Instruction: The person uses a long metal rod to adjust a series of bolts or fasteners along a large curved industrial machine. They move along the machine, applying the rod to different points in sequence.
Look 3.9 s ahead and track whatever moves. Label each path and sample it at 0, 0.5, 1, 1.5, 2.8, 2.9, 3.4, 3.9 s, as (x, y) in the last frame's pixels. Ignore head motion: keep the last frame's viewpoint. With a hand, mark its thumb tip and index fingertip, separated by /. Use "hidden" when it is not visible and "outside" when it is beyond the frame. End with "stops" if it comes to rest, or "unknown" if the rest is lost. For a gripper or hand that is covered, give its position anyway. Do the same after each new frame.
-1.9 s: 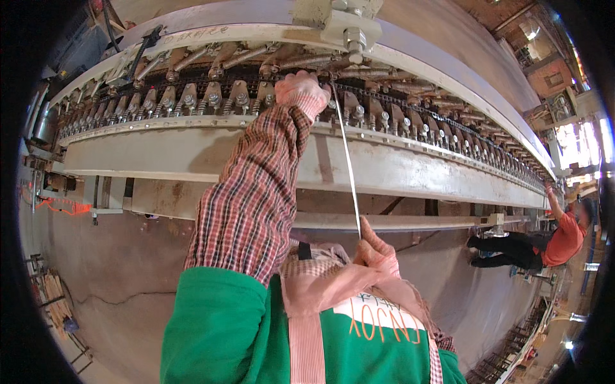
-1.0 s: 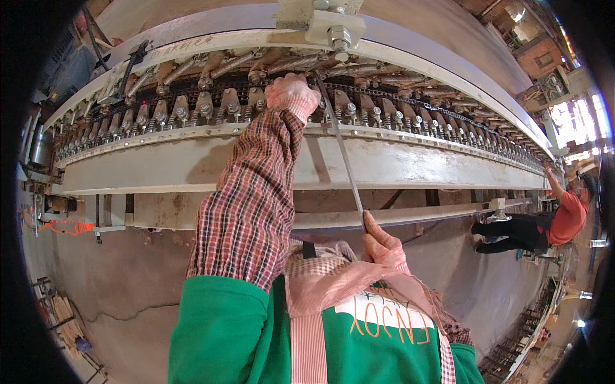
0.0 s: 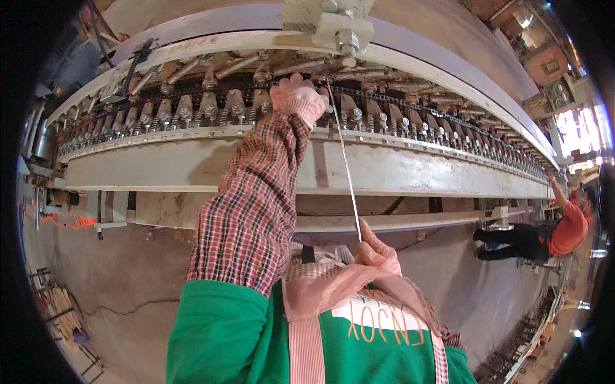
long flat metal rod: (346, 161) (352, 155) (350, 164) (348, 164) (348, 165) (348, 167) (348, 157) (342, 150)
right hand: (358, 243)/(359, 225) (372, 242)/(373, 221) (368, 246)/(367, 225) (360, 241)/(359, 223) (367, 240)/(362, 219) (367, 241)/(361, 220) (366, 225)/(360, 206) (357, 213)/(352, 195)

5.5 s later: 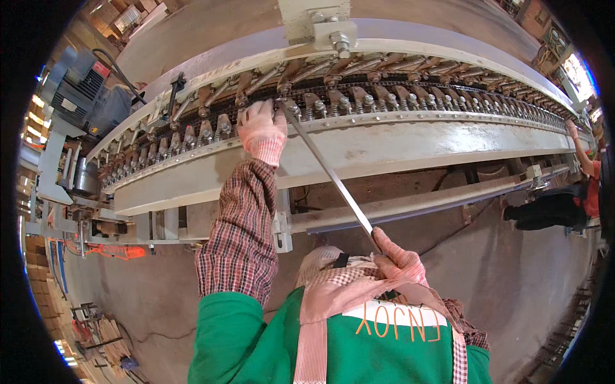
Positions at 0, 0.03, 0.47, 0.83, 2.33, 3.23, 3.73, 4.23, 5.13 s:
long flat metal rod: (332, 174) (333, 171) (335, 160) (335, 156) (334, 162) (320, 155) (334, 149) stops
left hand: (280, 113)/(268, 105) (280, 109)/(268, 100) (288, 97)/(276, 100) (287, 94)/(275, 96) (290, 94)/(275, 96) (285, 94)/(273, 93) (288, 92)/(278, 96) stops
right hand: (380, 259)/(378, 235) (377, 257)/(376, 233) (372, 246)/(372, 223) (375, 238)/(373, 214) (366, 238)/(366, 216) (345, 236)/(347, 213) (369, 228)/(370, 203) (374, 229)/(372, 205) (365, 225)/(365, 202)

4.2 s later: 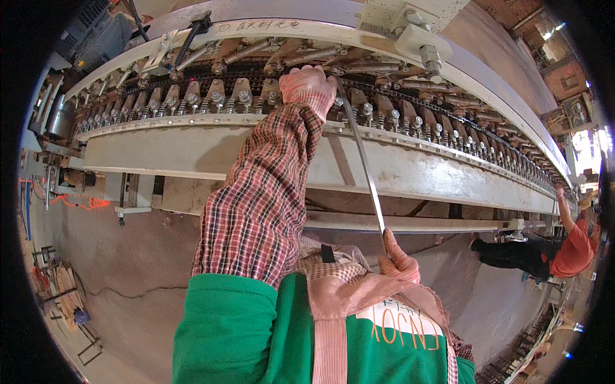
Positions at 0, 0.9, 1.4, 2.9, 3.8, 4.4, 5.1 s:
long flat metal rod: (364, 158) (366, 159) (360, 160) (359, 157) (358, 149) stops
left hand: (332, 79)/(313, 77) (333, 78)/(314, 77) (331, 78)/(311, 79) (328, 84)/(311, 91) (329, 79)/(312, 84) (323, 82)/(313, 89) (334, 81)/(316, 89)
right hand: (383, 254)/(386, 229) (380, 252)/(381, 225) (376, 251)/(377, 223) (365, 244)/(370, 218) (368, 236)/(373, 210) (362, 240)/(366, 215) (363, 232)/(368, 209)

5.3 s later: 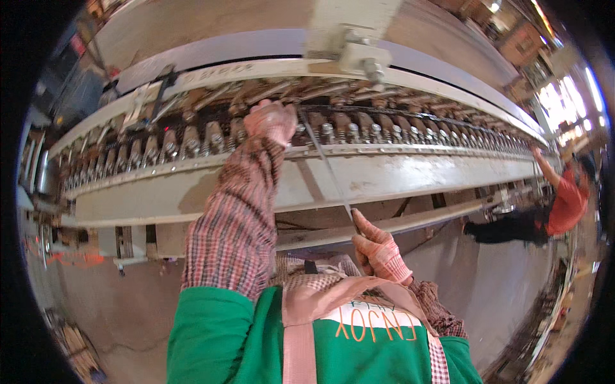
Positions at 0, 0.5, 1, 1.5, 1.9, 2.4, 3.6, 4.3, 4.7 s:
long flat metal rod: (328, 165) (392, 181) (413, 183) (411, 173) (406, 173) stops
left hand: (289, 106)/(276, 113) (410, 174)/(408, 178) (394, 132)/(381, 122) (371, 115)/(354, 116) (371, 109)/(352, 108) (367, 110)/(349, 111) (370, 109)/(354, 113) stops
right hand: (355, 239)/(354, 217) (412, 266)/(409, 238) (432, 261)/(427, 242) (438, 244)/(433, 227) (436, 244)/(431, 227) (431, 242)/(427, 221) (436, 245)/(431, 224) (429, 244)/(422, 227) (434, 247)/(430, 227)

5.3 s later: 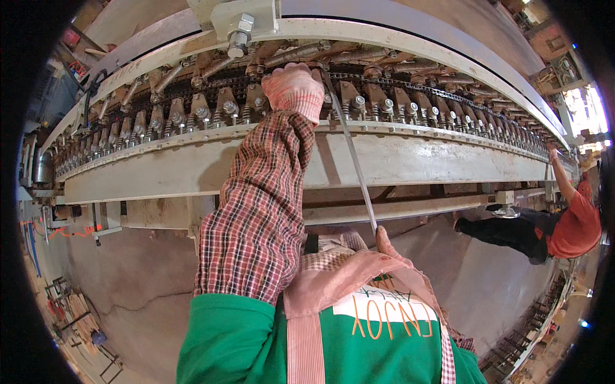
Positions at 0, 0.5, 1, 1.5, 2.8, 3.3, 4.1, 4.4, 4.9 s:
right hand: (381, 255)/(387, 226) (383, 257)/(390, 228) (386, 261)/(393, 230) (380, 253)/(384, 224) (374, 253)/(378, 222) (375, 247)/(378, 218) (377, 247)/(379, 219) (369, 248)/(373, 219) (378, 253)/(383, 224)

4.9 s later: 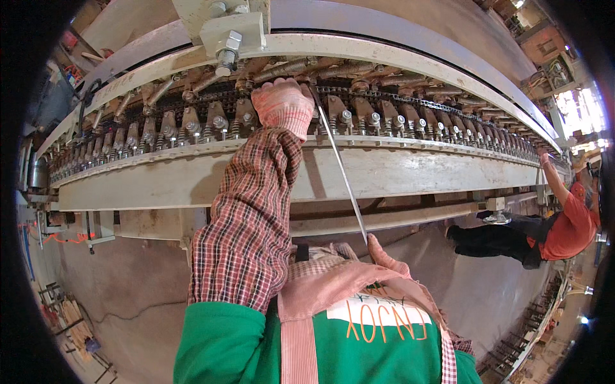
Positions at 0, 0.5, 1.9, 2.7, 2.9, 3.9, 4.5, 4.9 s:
right hand: (367, 261)/(372, 233) (371, 260)/(375, 232) (384, 264)/(387, 234) (360, 264)/(365, 235) (365, 261)/(370, 231) (361, 262)/(365, 233) (368, 260)/(370, 231) (357, 255)/(362, 232)

